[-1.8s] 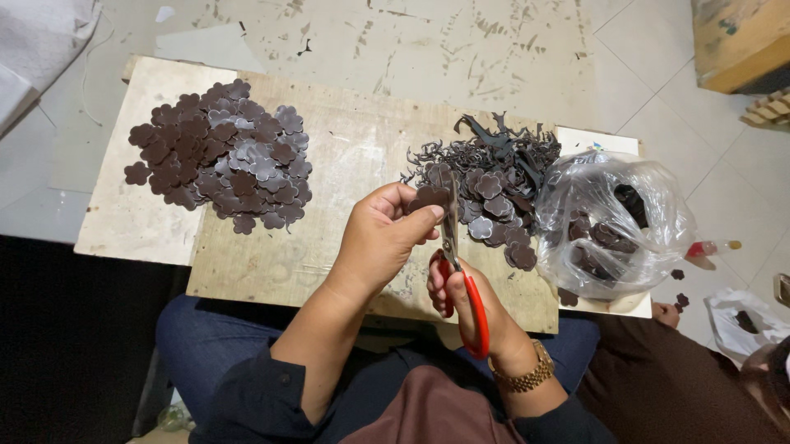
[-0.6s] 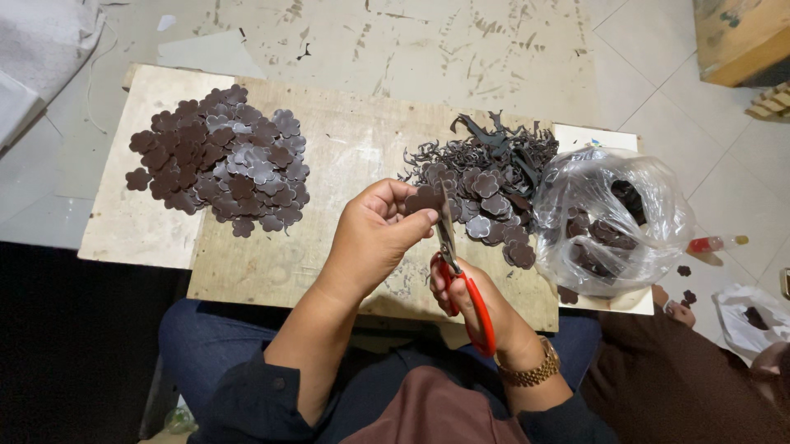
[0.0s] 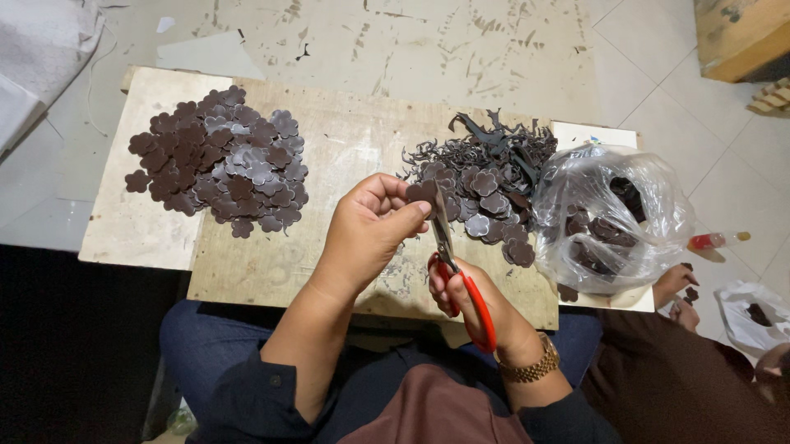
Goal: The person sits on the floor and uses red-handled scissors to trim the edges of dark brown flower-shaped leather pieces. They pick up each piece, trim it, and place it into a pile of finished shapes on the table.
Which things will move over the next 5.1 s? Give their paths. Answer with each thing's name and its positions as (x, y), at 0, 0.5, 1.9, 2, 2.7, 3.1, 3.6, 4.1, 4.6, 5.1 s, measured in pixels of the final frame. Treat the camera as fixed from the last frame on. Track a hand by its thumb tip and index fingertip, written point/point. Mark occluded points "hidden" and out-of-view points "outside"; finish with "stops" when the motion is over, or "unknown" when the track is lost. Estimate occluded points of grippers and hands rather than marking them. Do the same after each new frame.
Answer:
dark brown leather flower: (422, 195) (427, 200) (435, 214) (433, 212) (435, 211) (434, 205) (435, 208) (444, 217) (447, 216) (440, 210)
left hand: (423, 207)/(418, 197) (429, 212)/(422, 204) (437, 225)/(434, 219) (436, 221)/(436, 216) (437, 217)/(434, 212) (435, 212)/(433, 209) (436, 216)/(435, 213) (443, 222)/(437, 227) (447, 224)/(443, 230) (439, 217)/(437, 222)
right hand: (454, 277)/(437, 293) (459, 280)/(434, 289) (458, 291)/(426, 292) (451, 293)/(424, 290) (461, 284)/(424, 284) (466, 282)/(421, 276) (466, 275)/(428, 287) (468, 277)/(429, 285) (461, 270)/(435, 281) (461, 276)/(429, 280)

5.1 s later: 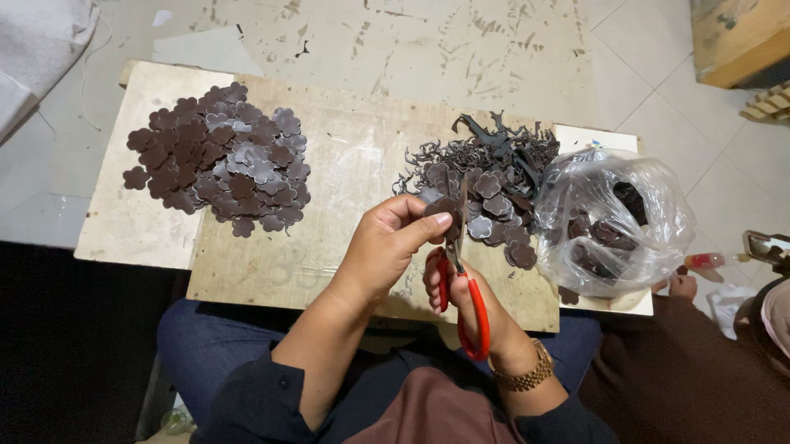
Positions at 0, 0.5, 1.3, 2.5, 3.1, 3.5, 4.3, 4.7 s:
dark brown leather flower: (442, 212) (436, 212) (438, 212) (425, 208) (419, 209) (412, 203) stops
left hand: (441, 219)/(439, 224) (436, 217)/(433, 221) (438, 209)/(440, 215) (427, 206)/(429, 212) (422, 203)/(426, 210) (420, 201)/(421, 201) (422, 208)/(417, 205) (417, 207)/(412, 202)
right hand: (463, 278)/(430, 282) (461, 271)/(439, 287) (454, 272)/(429, 281) (449, 277)/(430, 286) (446, 277)/(437, 296) (443, 274)/(436, 295) (445, 274)/(432, 293) (438, 275)/(433, 295)

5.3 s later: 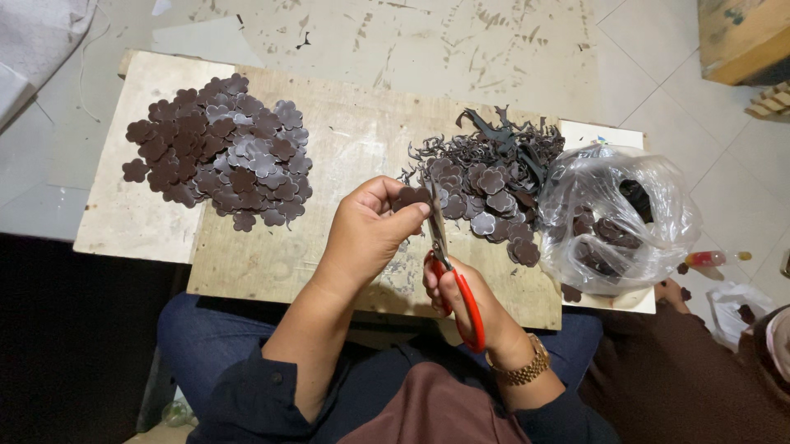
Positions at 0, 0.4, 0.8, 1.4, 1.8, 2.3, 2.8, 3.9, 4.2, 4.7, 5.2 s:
dark brown leather flower: (412, 200) (415, 203) (413, 196) (419, 199) (419, 194) (421, 197) (424, 205) (434, 210) (432, 210) (436, 214) (425, 208)
left hand: (424, 206)/(419, 203) (426, 209)/(419, 205) (418, 203)/(413, 191) (423, 210)/(417, 196) (419, 202)/(412, 191) (421, 205)/(414, 198) (426, 212)/(421, 209) (436, 216)/(436, 216) (434, 216)/(435, 216) (442, 222)/(435, 225) (429, 216)/(427, 214)

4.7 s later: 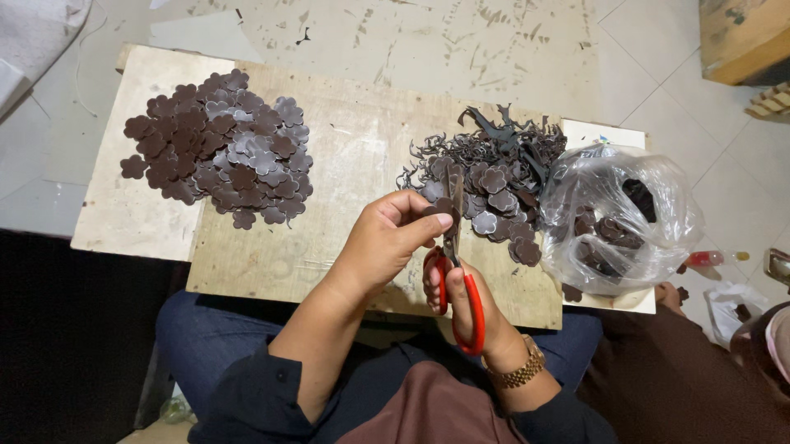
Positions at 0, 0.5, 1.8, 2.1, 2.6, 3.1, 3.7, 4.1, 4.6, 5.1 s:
red-handled scissors: (453, 257) (450, 256) (484, 234) (486, 232) (508, 261) (518, 251) (512, 234) stops
dark brown leather flower: (439, 213) (428, 207) (338, 210) (244, 184) stops
left hand: (445, 221)/(437, 224) (431, 215)/(430, 213) (346, 210)/(343, 204) (274, 182)/(208, 173) (406, 259)/(375, 212) (452, 221)/(441, 183) (458, 221)/(453, 193) (423, 179)/(424, 181) (409, 174)/(417, 161) (431, 212)/(440, 208)
right hand: (456, 268)/(432, 286) (454, 270)/(439, 290) (462, 242)/(463, 261) (463, 239)/(469, 256) (485, 261)/(479, 275) (494, 249)/(484, 266) (481, 231)/(475, 240) (479, 229)/(473, 241) (477, 233)/(474, 246) (477, 235)/(473, 244)

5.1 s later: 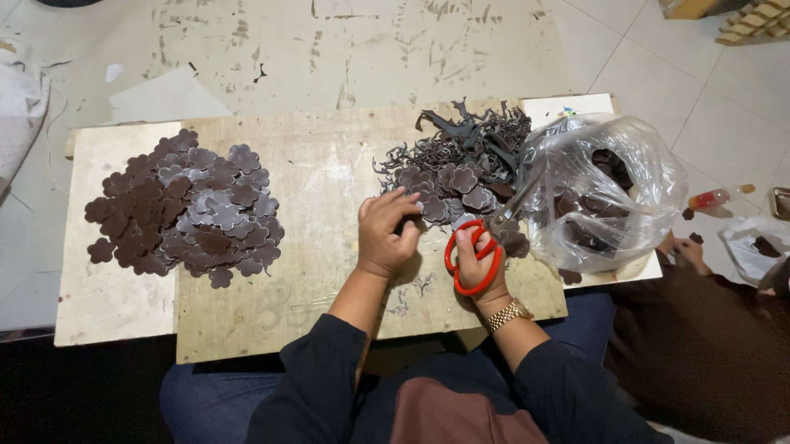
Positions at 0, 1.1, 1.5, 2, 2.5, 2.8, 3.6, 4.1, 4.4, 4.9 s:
red-handled scissors: (494, 229) (491, 230) (495, 231) (496, 232) (497, 232) (497, 229) (498, 229) (499, 228) (509, 219) (500, 225)
dark brown leather flower: hidden (373, 198) (370, 192) (371, 197) (391, 209) (394, 223) (397, 225) (366, 251) (381, 261) hidden
left hand: (409, 223)/(416, 216) (377, 206)/(381, 181) (357, 202)/(370, 167) (350, 199)/(371, 171) (392, 227)/(390, 173) (394, 246)/(381, 171) (388, 253)/(394, 185) (363, 217)/(400, 190) (384, 228)/(441, 215) (230, 205)/(232, 199)

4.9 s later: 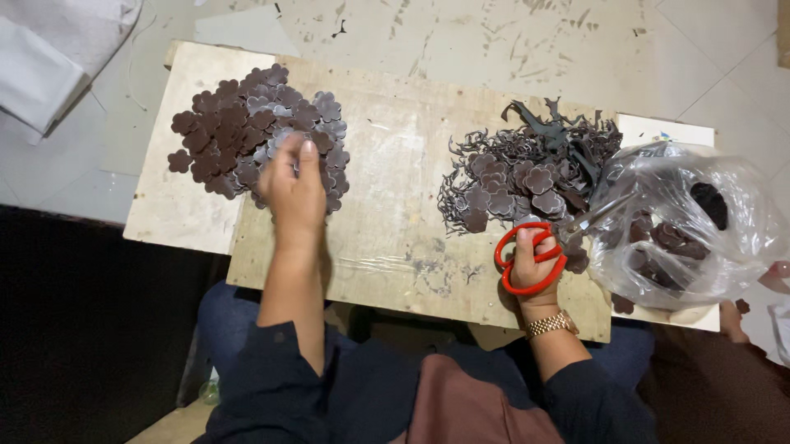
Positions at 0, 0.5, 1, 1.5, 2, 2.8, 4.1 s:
red-handled scissors: (559, 237) (551, 237) (547, 237) (550, 236) (552, 236) (550, 234) (511, 281)
rough-cut brown leather flower piece: hidden hidden (455, 201) (490, 220) (448, 231) (447, 230) (493, 219)
left hand: (308, 150)/(309, 145) (470, 212)/(457, 189) (475, 198)/(470, 193) (472, 217)/(486, 194) (424, 179)/(498, 177) (436, 226)/(450, 226) (488, 219)/(483, 217)
right hand: (523, 232)/(519, 240) (517, 234)/(516, 240) (510, 234)/(508, 242) (515, 232)/(512, 239) (517, 234)/(513, 238) (516, 231)/(513, 242) (526, 333)/(471, 272)

